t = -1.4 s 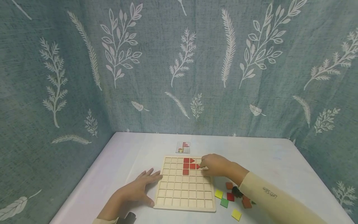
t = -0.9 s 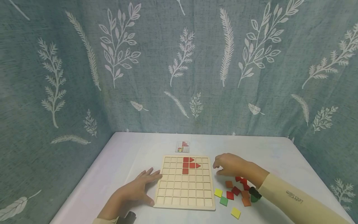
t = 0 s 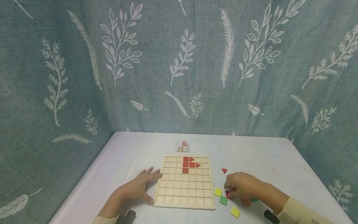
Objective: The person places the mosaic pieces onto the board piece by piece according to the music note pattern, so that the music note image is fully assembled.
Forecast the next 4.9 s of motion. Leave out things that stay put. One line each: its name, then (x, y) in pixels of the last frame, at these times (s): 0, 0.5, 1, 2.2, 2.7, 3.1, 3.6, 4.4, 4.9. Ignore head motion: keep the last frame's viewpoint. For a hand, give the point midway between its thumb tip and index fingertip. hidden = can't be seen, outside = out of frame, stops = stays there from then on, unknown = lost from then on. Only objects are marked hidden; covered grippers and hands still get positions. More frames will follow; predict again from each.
red square tile: (229, 195) (229, 193) (230, 193) (199, 173) (195, 170) stops
right hand: (221, 193) (220, 197) (222, 195) (193, 175) (188, 172) (185, 172) (185, 173) (187, 169) (207, 167)

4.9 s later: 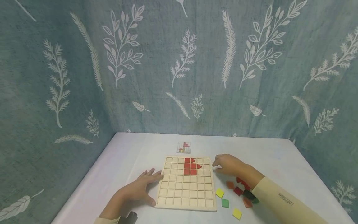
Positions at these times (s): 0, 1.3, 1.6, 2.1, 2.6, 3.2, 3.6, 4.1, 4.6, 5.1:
red square tile: (238, 191) (237, 189) (235, 184) (236, 185) (235, 184) (215, 170) (206, 171) (200, 171) stops
right hand: (209, 168) (233, 192) (230, 186) (232, 188) (230, 184) (209, 172) (202, 172) (196, 172) stops

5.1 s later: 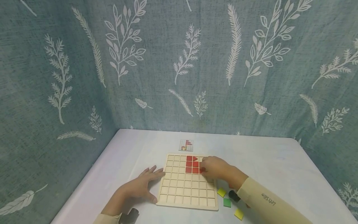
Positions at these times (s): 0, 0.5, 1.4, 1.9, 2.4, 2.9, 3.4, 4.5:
red triangle tile: (228, 171) (228, 171) (228, 171) (228, 170) (227, 168) (216, 168) (209, 169) (209, 170)
right hand: (198, 172) (198, 172) (225, 169) (222, 172) (219, 171) (210, 171) (203, 173) (203, 173)

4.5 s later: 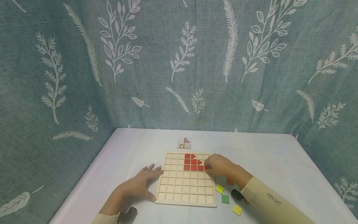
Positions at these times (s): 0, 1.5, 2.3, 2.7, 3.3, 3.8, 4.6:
orange square tile: (230, 182) (230, 182) (231, 181) (229, 178) (224, 174) (203, 173) (188, 173)
right hand: (201, 171) (237, 172) (227, 181) (225, 181) (218, 174) (198, 174) (183, 173)

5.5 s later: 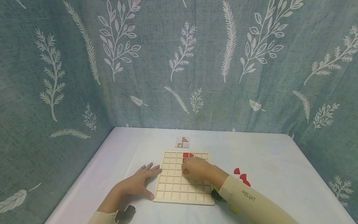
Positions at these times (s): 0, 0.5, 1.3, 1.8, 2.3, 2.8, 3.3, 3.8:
right hand: (181, 173) (180, 174) (180, 174) (185, 173) (206, 172) (227, 171) (239, 176) (237, 184)

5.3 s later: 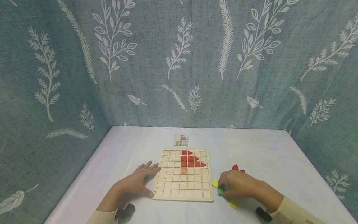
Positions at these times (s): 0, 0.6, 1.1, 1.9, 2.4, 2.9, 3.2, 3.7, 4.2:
green square tile: (221, 191) (212, 185) (199, 180) (186, 177) (183, 177) stops
right hand: (215, 192) (206, 185) (194, 181) (182, 178) (179, 178) (179, 179) (180, 179) (178, 179) (182, 178)

